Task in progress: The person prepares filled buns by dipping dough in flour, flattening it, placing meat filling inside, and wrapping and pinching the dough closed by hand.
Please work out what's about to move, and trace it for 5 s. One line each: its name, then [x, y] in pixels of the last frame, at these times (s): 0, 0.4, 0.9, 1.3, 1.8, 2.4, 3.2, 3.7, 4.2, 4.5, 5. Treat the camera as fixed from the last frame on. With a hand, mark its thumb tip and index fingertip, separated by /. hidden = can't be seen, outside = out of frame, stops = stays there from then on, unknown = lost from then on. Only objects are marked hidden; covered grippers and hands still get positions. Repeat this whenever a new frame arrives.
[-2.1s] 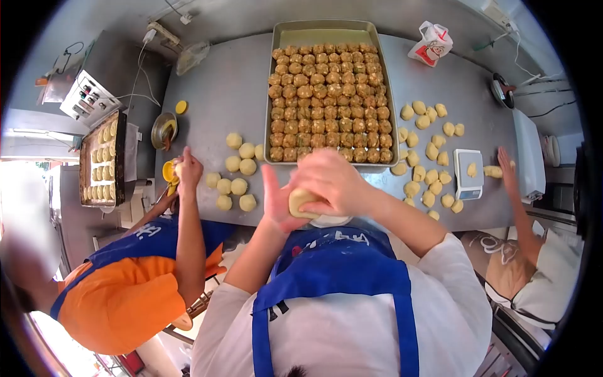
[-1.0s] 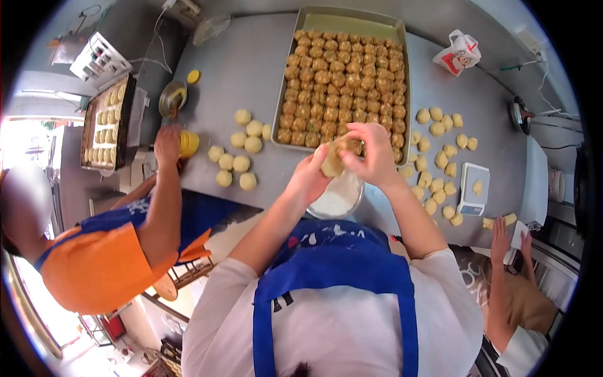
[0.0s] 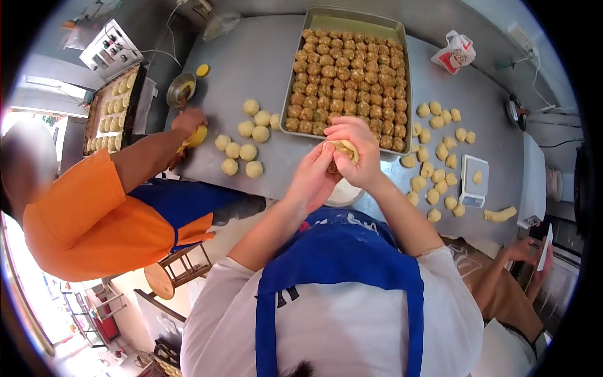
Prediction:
pale dough piece: [343, 153] [341, 149] [335, 144] [324, 141] [343, 141] [332, 148] [333, 152] [310, 167] [300, 150] [310, 161] [223, 130]
brown meat filling ball: [341, 156] [339, 150] [335, 143] [342, 141] [350, 139] [335, 149] hidden hidden hidden hidden hidden
left hand: [325, 140]/[341, 137] [326, 135]/[342, 125] [325, 136]/[339, 116] [322, 140]/[329, 119] [333, 139]/[336, 119] [324, 150]/[331, 116] [301, 134]/[324, 120] [279, 141]/[315, 136] [261, 133]/[302, 125] [276, 140]/[310, 135] [226, 129]/[221, 130]
right hand: [335, 153]/[333, 135] [337, 145]/[331, 130] [338, 136]/[326, 122] [329, 133]/[319, 126] [347, 129]/[334, 129] [354, 136]/[326, 130] [347, 141]/[326, 130] [298, 170]/[295, 153] [294, 151]/[291, 127] [298, 155]/[290, 144] [320, 192]/[323, 165]

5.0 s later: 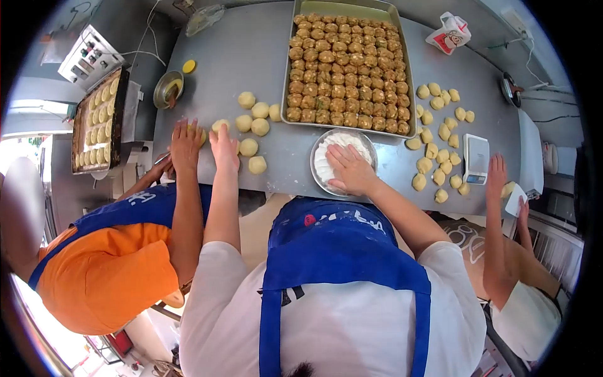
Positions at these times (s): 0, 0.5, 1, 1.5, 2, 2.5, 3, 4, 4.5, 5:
pale dough piece: [414, 142] [414, 142] [414, 146] [338, 160] [331, 172] [345, 167] [336, 126] [347, 132] [351, 151] [353, 145]
brown meat filling ball: hidden hidden hidden hidden hidden hidden hidden [368, 108] [355, 151] [355, 149]
left hand: [225, 125]/[218, 127] [331, 142]/[355, 150] [319, 148]/[339, 148] [333, 131]/[354, 135] [301, 125]/[341, 118] [314, 126]/[360, 132] [295, 100]/[341, 91] [344, 120]/[350, 118] [344, 141]/[357, 137] [342, 135]/[354, 125]
right hand: [332, 183]/[331, 154] [370, 173]/[370, 165] [415, 150]/[420, 145] [349, 167]/[353, 151] [324, 147]/[319, 118] [344, 115]/[325, 124] [355, 122]/[356, 107] [369, 116]/[371, 85] [351, 166]/[352, 137] [350, 150]/[347, 128]

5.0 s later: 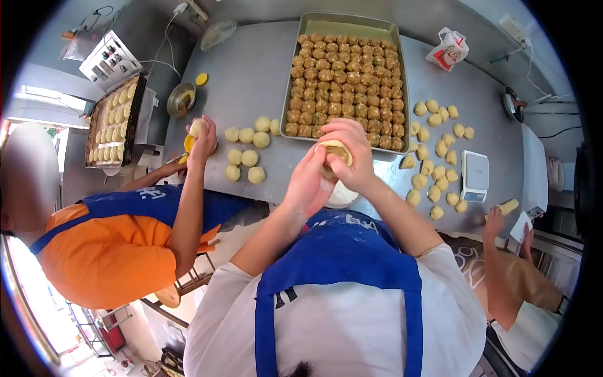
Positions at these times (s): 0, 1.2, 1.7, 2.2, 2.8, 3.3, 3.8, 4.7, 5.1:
pale dough piece: [334, 156] [332, 155] [347, 151] [317, 163] [301, 154] [230, 108] stops
pale dough piece: [407, 161] [407, 161] [407, 161] [407, 161] [407, 161] [407, 161] [405, 164] [319, 177] [326, 183]
brown meat filling ball: [334, 158] hidden [352, 150] hidden hidden hidden hidden hidden hidden
left hand: [321, 145]/[335, 136] [336, 150]/[338, 123] [339, 152]/[338, 123] [288, 131]/[334, 129] [274, 132]/[292, 132] [313, 139]/[326, 143] [321, 155]/[340, 159] [292, 131]/[340, 131] [296, 139]/[339, 144]
right hand: [327, 159]/[325, 139] [343, 141]/[330, 142] [353, 139]/[336, 137] [320, 175]/[316, 145] [301, 158]/[298, 137] [334, 198]/[335, 176] [404, 167]/[409, 159] [307, 162]/[309, 131] [321, 138]/[305, 136]

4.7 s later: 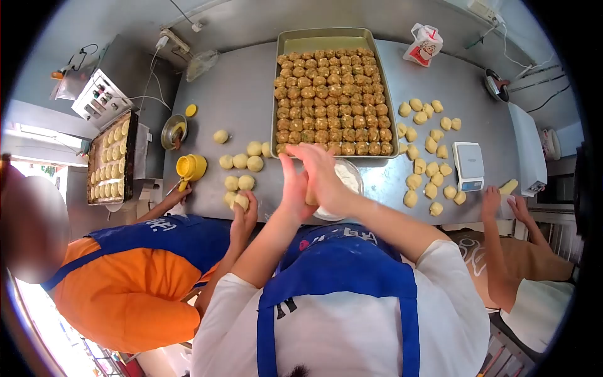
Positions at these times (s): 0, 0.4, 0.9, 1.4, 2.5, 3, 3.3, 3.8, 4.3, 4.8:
pale dough piece: [311, 193] [319, 197] [312, 169] [309, 175] [328, 177] [328, 172] [326, 172] [322, 169] [332, 164] [319, 157]
brown meat filling ball: hidden hidden hidden [349, 87] [327, 180] [326, 180] [328, 182] [331, 173] [334, 163] hidden
left hand: [279, 153]/[325, 146] [284, 160]/[327, 159] [267, 141]/[316, 127] [303, 160]/[310, 157] [318, 171]/[334, 164] [317, 163]/[331, 152] [321, 168]/[329, 150] [324, 172]/[325, 145] [322, 166]/[325, 136] [319, 164]/[312, 137]
right hand: [296, 181]/[294, 151] [307, 155]/[293, 155] [314, 158]/[312, 146] [348, 93]/[349, 83] [327, 185]/[329, 163] [325, 171]/[316, 155] [334, 165]/[320, 151] [325, 167]/[318, 168] [336, 150]/[322, 147] [330, 160]/[312, 147]

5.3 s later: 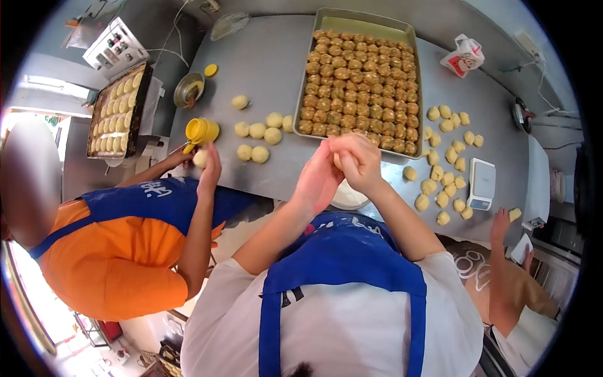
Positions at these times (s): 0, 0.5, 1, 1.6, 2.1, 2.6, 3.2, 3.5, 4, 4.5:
pale dough piece: [339, 160] [239, 102] stops
pale dough piece: [410, 173] [404, 167] [347, 172] [351, 182] [350, 162] [314, 129] [316, 137] [355, 151] [372, 159] [374, 168]
brown meat filling ball: hidden hidden hidden hidden hidden [312, 53] [318, 115] [348, 157] [363, 157] [365, 169]
left hand: [315, 139]/[340, 135] [253, 103]/[247, 98] [337, 144]/[356, 147] [312, 135]/[353, 131] [299, 123]/[356, 134] [298, 135]/[312, 132] [305, 137]/[317, 133] [336, 153]/[353, 150] [350, 155]/[364, 142] [356, 159]/[366, 144]
right hand: [339, 153]/[332, 145] [400, 175]/[403, 165] [342, 175]/[353, 156] [337, 155]/[338, 126] [341, 163]/[338, 139] [309, 69]/[310, 57] [319, 123]/[319, 104] [337, 177]/[340, 137] [364, 166]/[363, 146] [372, 161]/[360, 152]

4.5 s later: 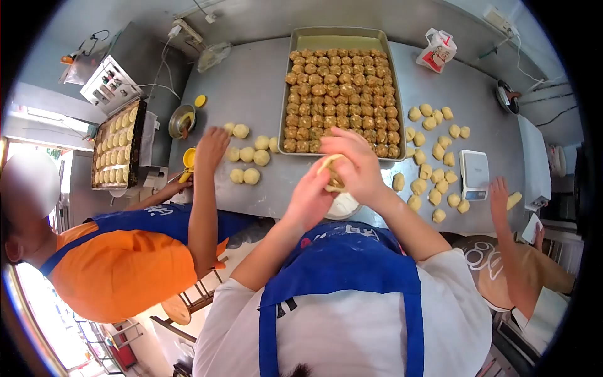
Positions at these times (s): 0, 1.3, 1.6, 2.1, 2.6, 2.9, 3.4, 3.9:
pale dough piece: [332, 172] [323, 164] [316, 160] [299, 168] [285, 179] [224, 139] stops
pale dough piece: [398, 182] [398, 182] [398, 182] [398, 182] [398, 182] [398, 182] [398, 182] [352, 183]
brown meat filling ball: [334, 175] [321, 164] hidden hidden hidden hidden hidden hidden
left hand: [325, 168]/[335, 152] [319, 164]/[319, 140] [308, 161]/[306, 134] [261, 146]/[302, 135] [269, 151]/[280, 153] [231, 133]/[217, 131] [329, 166]/[352, 175] [319, 172]/[341, 175]
right hand: [338, 166]/[327, 160] [324, 156]/[311, 157] [323, 155]/[309, 150] [300, 167]/[293, 140] [299, 191]/[296, 162] [335, 220]/[333, 193] [349, 199]/[347, 185] [347, 189]/[353, 173]

